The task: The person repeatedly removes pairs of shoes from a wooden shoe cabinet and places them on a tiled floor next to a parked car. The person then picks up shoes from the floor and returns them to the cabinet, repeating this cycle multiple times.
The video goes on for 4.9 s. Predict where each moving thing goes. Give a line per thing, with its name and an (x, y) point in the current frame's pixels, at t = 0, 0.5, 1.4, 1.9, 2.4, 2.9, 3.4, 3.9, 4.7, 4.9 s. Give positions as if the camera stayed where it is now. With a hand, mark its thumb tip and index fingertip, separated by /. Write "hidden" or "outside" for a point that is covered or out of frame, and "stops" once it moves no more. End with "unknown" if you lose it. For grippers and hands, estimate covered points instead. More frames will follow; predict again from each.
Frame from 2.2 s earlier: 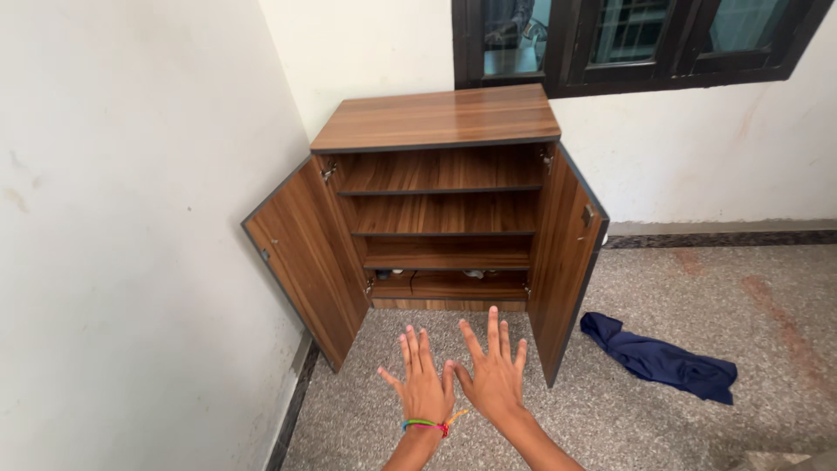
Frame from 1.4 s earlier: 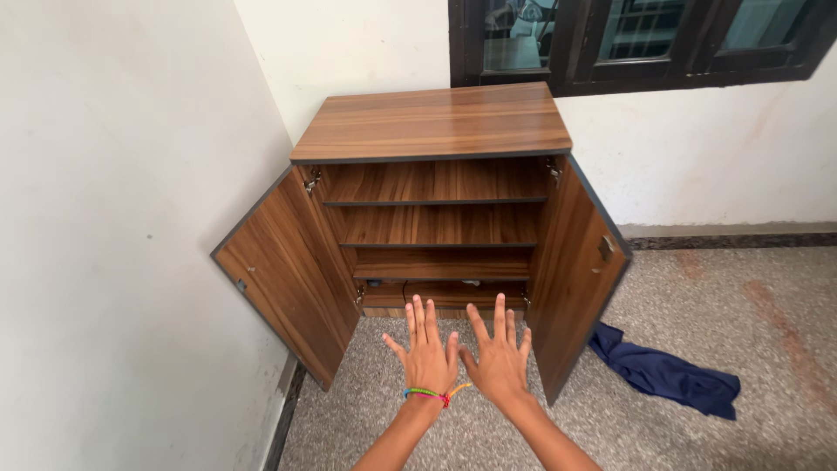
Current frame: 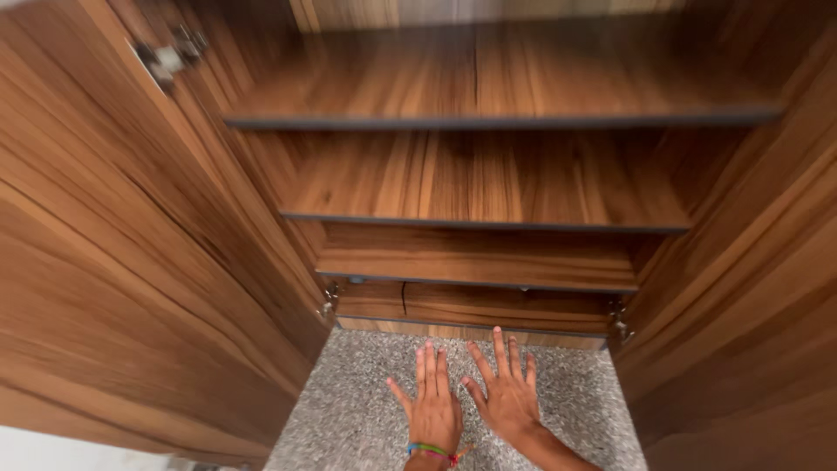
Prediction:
white lace-up sneaker: hidden (536, 295) (536, 295) (536, 295) (536, 295) (536, 295) (536, 295) (536, 295) (537, 280) (542, 277)
left hand: (445, 393)/(438, 348) (457, 396)/(460, 362) (505, 351)/(494, 323) (517, 320)/(503, 303) (507, 321)/(487, 304) (518, 327)/(491, 302) (523, 354)/(490, 303) stops
right hand: (466, 378)/(470, 339) (487, 387)/(494, 357) (512, 314)/(532, 292) (519, 320)/(536, 301) (521, 322)/(542, 300) (508, 298)/(538, 279) (504, 300)/(530, 272) stops

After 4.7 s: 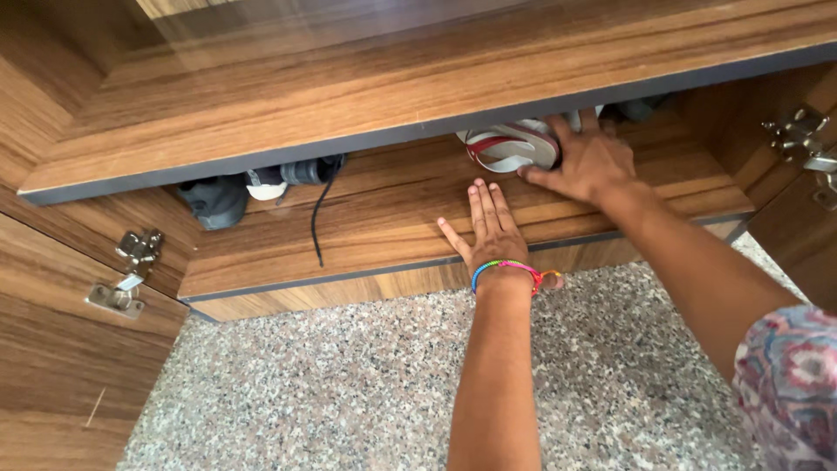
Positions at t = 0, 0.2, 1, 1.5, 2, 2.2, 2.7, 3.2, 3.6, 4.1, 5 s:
red-strapped flip-flop with maroon sole: (510, 147) (509, 151) (489, 246) (458, 455) outside stops
white lace-up sneaker: hidden hidden (483, 186) (438, 304) (420, 395) stops
white lace-up sneaker: (577, 119) (580, 121) (576, 176) (526, 295) (539, 357) stops
navy slip-on shoe with yellow logo: hidden hidden (515, 146) (498, 182) (493, 167) (493, 167) (493, 167) (506, 184) (484, 276) (467, 415) (226, 452)
black and red sandal with ridged sole: hidden hidden (620, 136) (553, 251) (574, 309) (643, 286) stops
black strap shoe: (637, 109) (637, 109) (637, 109) (637, 109) (637, 109) (637, 109) (637, 109) (636, 116) (540, 228) (499, 333) (314, 430)
left hand: (559, 292)/(487, 188) (563, 293)/(486, 188) (519, 389)/(463, 267) (451, 389)/(408, 326) (497, 234)/(463, 212) (559, 213)/(520, 180) (516, 182)/(493, 141) (511, 200)/(487, 157) (469, 297)/(431, 255) (453, 419)/(402, 355) outside/(100, 432)
right hand: (526, 179)/(551, 115) (519, 175)/(549, 117) (512, 284)/(523, 216) (499, 470)/(488, 376) (615, 259)/(592, 280) (614, 179)/(633, 167) (586, 169)/(622, 90) (584, 188)/(610, 122) (582, 353)/(570, 288) (541, 384)/(543, 327) (251, 429)/(293, 372)

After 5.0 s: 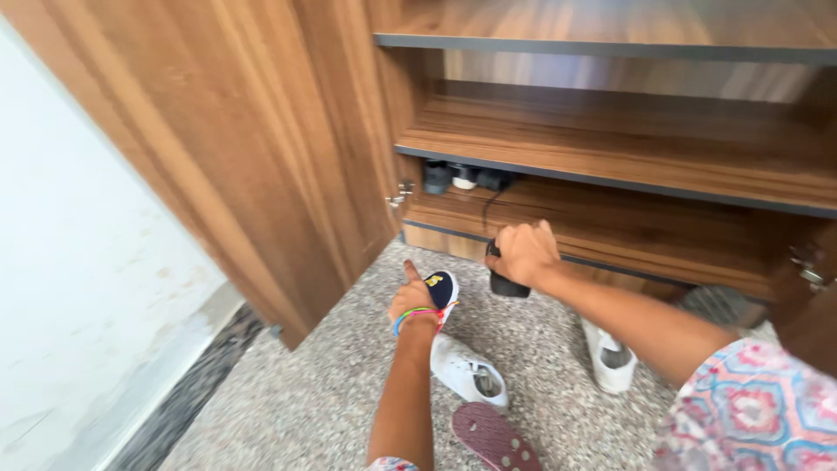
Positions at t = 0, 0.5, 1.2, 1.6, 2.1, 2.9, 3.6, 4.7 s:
navy slip-on shoe with yellow logo: (438, 293) (292, 364) outside hidden hidden hidden hidden hidden
black strap shoe: (507, 272) (332, 387) outside outside hidden hidden hidden hidden
left hand: (442, 310)/(400, 260) (295, 380)/(233, 323) outside unknown
right hand: (485, 264)/(502, 253) (317, 400)/(286, 349) outside outside unknown

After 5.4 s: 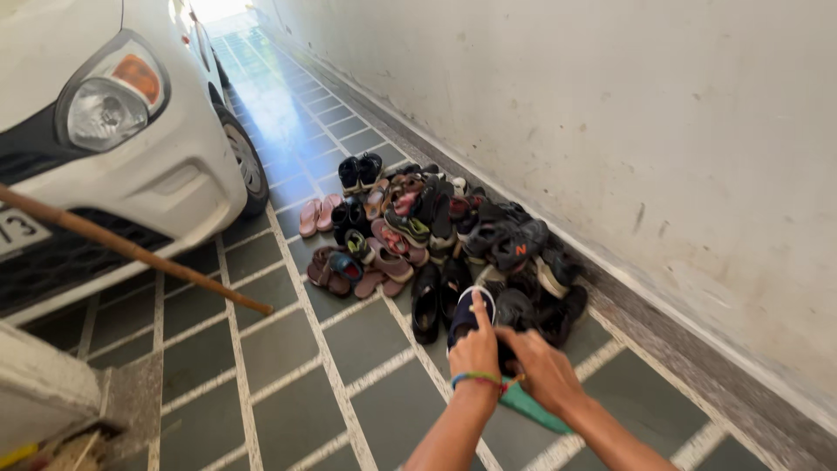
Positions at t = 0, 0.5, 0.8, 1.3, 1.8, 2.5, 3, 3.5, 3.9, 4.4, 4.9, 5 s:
navy slip-on shoe with yellow logo: (471, 317) (434, 300) (416, 273) (379, 269) (384, 267) (425, 213) (388, 221) (388, 221) (388, 221) hidden hidden hidden
black strap shoe: (514, 324) (486, 297) (475, 273) (437, 281) (440, 267) (445, 220) (398, 229) (398, 229) (398, 229) hidden hidden hidden
left hand: (484, 339)/(468, 290) (408, 276)/(402, 215) (366, 222)/(363, 165) (345, 194)/(337, 157) (353, 186)/(345, 157) (391, 132)/(386, 107) (405, 161)/(411, 136) (403, 85)/(408, 43) (419, 23)/outside (499, 34)/outside outside unknown
right hand: (509, 366)/(496, 331) (457, 266)/(445, 232) (438, 205)/(422, 171) (403, 189)/(383, 167) (403, 163)/(390, 149) (402, 148)/(402, 134) (403, 144)/(407, 120) (405, 56)/(420, 26) (446, 7)/outside (517, 38)/outside unknown

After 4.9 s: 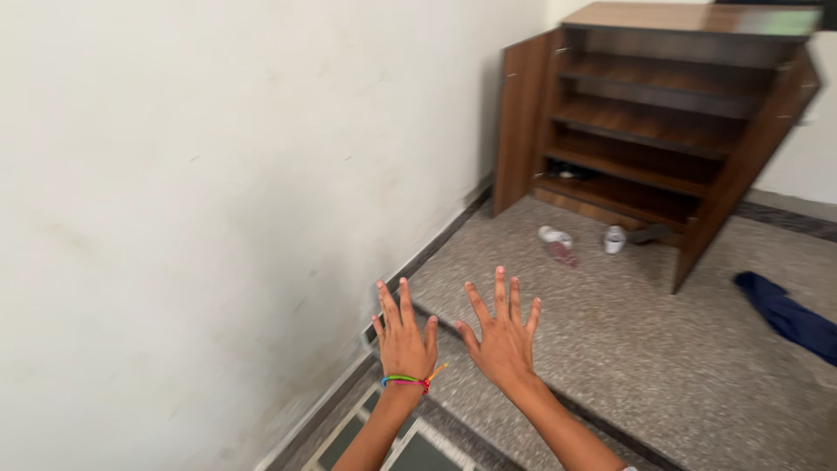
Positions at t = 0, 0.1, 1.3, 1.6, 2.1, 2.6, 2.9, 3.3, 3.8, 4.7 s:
white lace-up sneaker: (615, 239) (615, 239) (615, 239) (615, 239) (615, 239) (615, 239) (615, 239) (615, 239) (615, 239) (575, 247)
left hand: (434, 319)/(399, 282) (449, 308)/(417, 270) (631, 194)/(617, 157) (643, 175)/(630, 139) (634, 135)/(623, 103) (619, 135)/(609, 111) (608, 155)/(599, 134) (581, 231)/(571, 213) (559, 280)/(556, 267) (552, 274)/(551, 276)
right hand: (458, 325)/(469, 285) (471, 313)/(484, 275) (641, 204)/(659, 180) (660, 173)/(679, 148) (644, 139)/(659, 116) (626, 148)/(636, 135) (619, 167)/(628, 155) (590, 240)/(594, 227) (579, 281)/(577, 265) (576, 270)/(575, 266)

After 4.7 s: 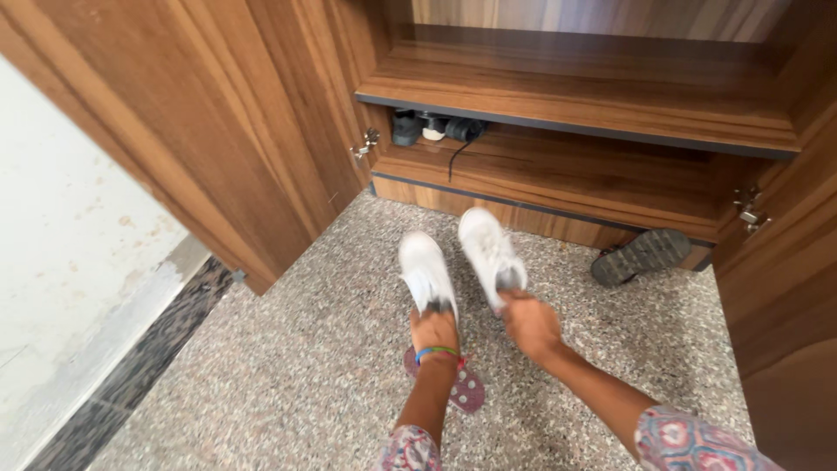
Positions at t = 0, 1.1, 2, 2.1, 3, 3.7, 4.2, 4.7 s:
white lace-up sneaker: (426, 275) (288, 317) outside outside hidden hidden hidden hidden
white lace-up sneaker: (492, 256) (325, 337) outside outside hidden hidden hidden hidden
left hand: (445, 322)/(445, 323) (315, 337)/(318, 332) outside outside unknown
right hand: (504, 311)/(498, 298) (333, 370)/(310, 335) outside outside unknown

